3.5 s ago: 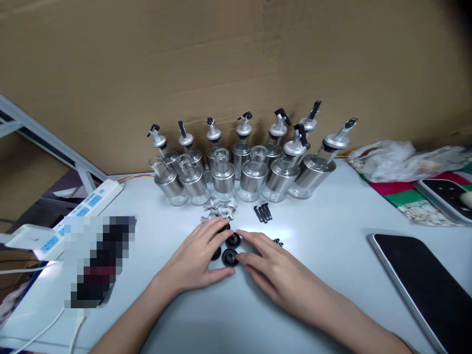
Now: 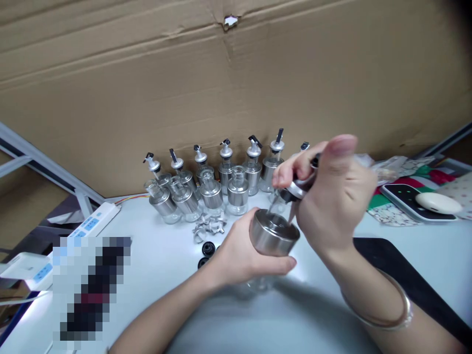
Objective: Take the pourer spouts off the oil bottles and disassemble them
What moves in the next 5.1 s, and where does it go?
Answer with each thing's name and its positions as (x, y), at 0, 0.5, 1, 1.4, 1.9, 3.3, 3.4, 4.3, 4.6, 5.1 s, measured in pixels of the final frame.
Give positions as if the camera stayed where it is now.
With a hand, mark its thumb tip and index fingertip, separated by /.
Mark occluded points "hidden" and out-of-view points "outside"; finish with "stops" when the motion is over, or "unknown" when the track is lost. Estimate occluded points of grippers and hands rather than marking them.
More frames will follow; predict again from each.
glass oil bottle with steel sleeve: (271, 242) (263, 231) (259, 218) (274, 196) (260, 194) stops
silver pourer spout: (299, 185) (293, 172) (296, 181) (301, 166) hidden (220, 255) (221, 257) (225, 265) (223, 264) (227, 274)
black round stopper: (290, 194) (287, 179) (293, 184) (297, 170) hidden (211, 261) (211, 263) (215, 269) (212, 270) (215, 278)
black spout lever: (316, 161) hidden hidden hidden hidden (230, 248) (230, 250) (231, 252) (231, 253) (237, 264)
left hand: (300, 265)/(277, 234) (285, 246)/(264, 216) (277, 228)/(247, 195) (245, 197)/(239, 183) (222, 190)/(222, 190) (221, 267)/(216, 260) (220, 269)/(216, 262) (225, 267)/(217, 269) (222, 272)/(213, 271) (222, 279)/(217, 278)
right hand: (335, 128)/(301, 184) (277, 129)/(296, 160) (261, 189)/(270, 195) (272, 172)/(278, 176) (261, 177)/(264, 180) (226, 261)/(223, 240) (229, 262)/(223, 242) (241, 264)/(224, 258) (232, 263)/(223, 248) (232, 271)/(235, 269)

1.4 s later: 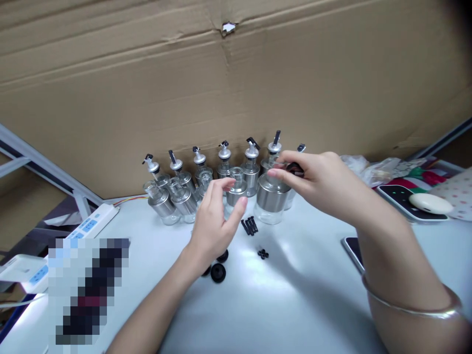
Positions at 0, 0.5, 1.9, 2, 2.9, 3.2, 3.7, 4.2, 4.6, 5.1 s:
glass oil bottle with steel sleeve: (271, 197) (257, 195) stops
silver pourer spout: (296, 167) hidden (219, 255) (219, 258) (223, 265) (221, 264) (225, 274) (227, 281) (213, 261) (213, 258)
black round stopper: (294, 171) hidden (208, 260) (208, 263) (213, 268) (209, 268) (212, 276) (214, 280) (199, 260) (200, 257)
black spout lever: hidden hidden (228, 248) (228, 251) (229, 253) (230, 254) (235, 264) (238, 274) (241, 239) (269, 226)
left hand: (243, 197)/(237, 184) (220, 191)/(220, 191) (220, 267)/(214, 261) (218, 269)/(215, 263) (223, 267)/(216, 270) (221, 272)/(211, 272) (220, 279)/(215, 279) (218, 283)/(214, 286) (200, 265)/(204, 264) (201, 259)/(204, 257)
right hand: (269, 173)/(275, 177) (259, 178)/(261, 181) (225, 262)/(222, 241) (227, 262)/(221, 242) (239, 265)/(222, 259) (230, 263)/(221, 249) (230, 271)/(234, 269) (228, 282)/(238, 281) (248, 235)/(253, 247) (277, 225)/(276, 232)

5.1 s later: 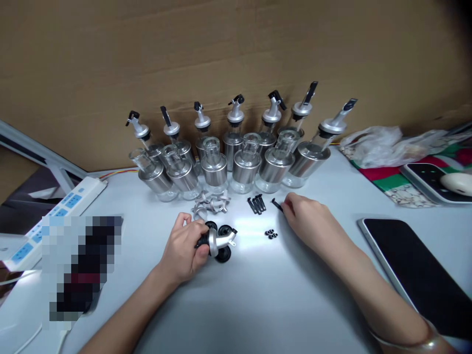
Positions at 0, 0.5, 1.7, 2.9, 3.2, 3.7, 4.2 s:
black spout lever: (277, 205) (266, 204) (262, 200) stops
right hand: (288, 203)/(285, 210) (280, 208)/(265, 204) (258, 221)/(252, 211) (254, 223)/(253, 202) (253, 224)/(253, 199) (252, 226)/(249, 205) (253, 226)/(251, 205)

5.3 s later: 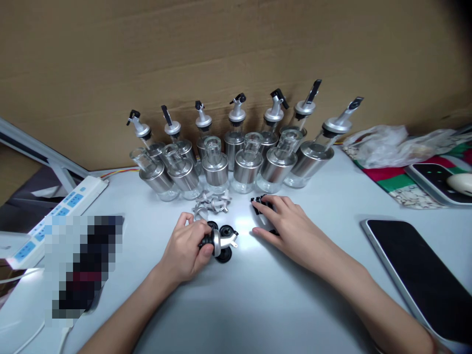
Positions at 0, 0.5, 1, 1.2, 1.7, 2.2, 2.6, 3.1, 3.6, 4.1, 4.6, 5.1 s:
silver pourer spout: (222, 242) (222, 242) (232, 246) (235, 249) (239, 240) (231, 230) stops
black round stopper: (207, 241) (207, 241) (218, 243) (221, 245) (226, 245) (218, 239) stops
tiny black spout cap: (236, 233) (236, 232) (242, 239) (246, 242) (259, 230) (267, 213) (267, 219) (267, 224) (268, 228) (269, 229) stops
left hand: (211, 244)/(210, 242) (210, 246)/(209, 242) (221, 253)/(222, 241) (225, 256)/(225, 241) (232, 254)/(228, 243) (224, 241)/(221, 237) stops
right hand: (254, 227)/(252, 205) (254, 232)/(252, 206) (247, 240)/(240, 246) (247, 237)/(252, 255) (255, 221)/(272, 243) (270, 211)/(265, 217) (272, 217)/(266, 223) (273, 221)/(266, 227) (276, 224)/(265, 229) (271, 223)/(268, 233) (281, 236)/(268, 232) (276, 228)/(269, 230)

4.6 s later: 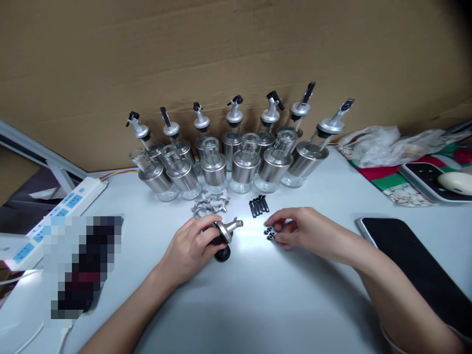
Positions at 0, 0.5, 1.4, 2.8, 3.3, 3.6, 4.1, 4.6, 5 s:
right hand: (278, 234)/(266, 231) (273, 227)/(267, 229) (262, 226)/(262, 235) (276, 231)/(267, 232) (279, 238)/(267, 232) (277, 239)/(266, 231) (267, 240)/(258, 235) (280, 240)/(262, 231) (270, 235)/(260, 226)

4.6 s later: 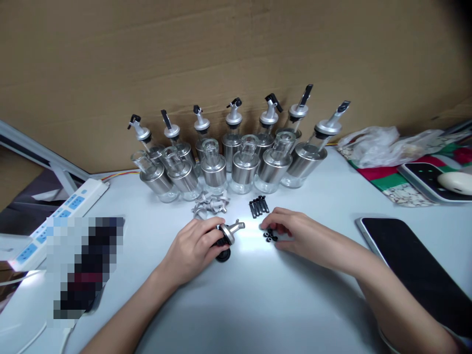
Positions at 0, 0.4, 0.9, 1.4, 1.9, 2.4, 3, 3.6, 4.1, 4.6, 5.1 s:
black round stopper: (223, 255) (223, 255) (223, 255) (223, 255) (223, 255) (223, 255) (223, 255) (211, 257) (212, 265) hidden hidden
silver pourer spout: (231, 230) (233, 231) (236, 233) (234, 246) (228, 256) (183, 213) (201, 207) hidden hidden hidden hidden
black round stopper: (221, 239) (223, 240) (243, 242) (248, 245) (244, 260) (263, 240) (237, 248) (229, 251) (230, 252) hidden hidden
glass oil bottle with steel sleeve and pourer: (304, 163) (304, 163) (304, 163) (304, 163) (304, 163) (304, 163) (304, 163) (304, 163) (304, 163) (386, 193) (269, 274)
left hand: (225, 242)/(224, 237) (226, 243)/(225, 238) (227, 250)/(241, 243) (229, 249)/(227, 244) (222, 250)/(214, 264) (183, 211)/(186, 232) (197, 210)/(206, 206) (230, 263)/(225, 229) (224, 254)/(226, 233) (271, 254)/(265, 198) (268, 291)/(322, 269)
right hand: (280, 240)/(262, 232) (269, 236)/(260, 227) (242, 253)/(228, 232) (246, 250)/(243, 243) (243, 266)/(244, 274) (262, 244)/(254, 254) (251, 250)/(227, 237) (238, 261)/(219, 240) (331, 106)/(347, 101) (373, 33)/(363, 138) (285, 65)/(294, 153)

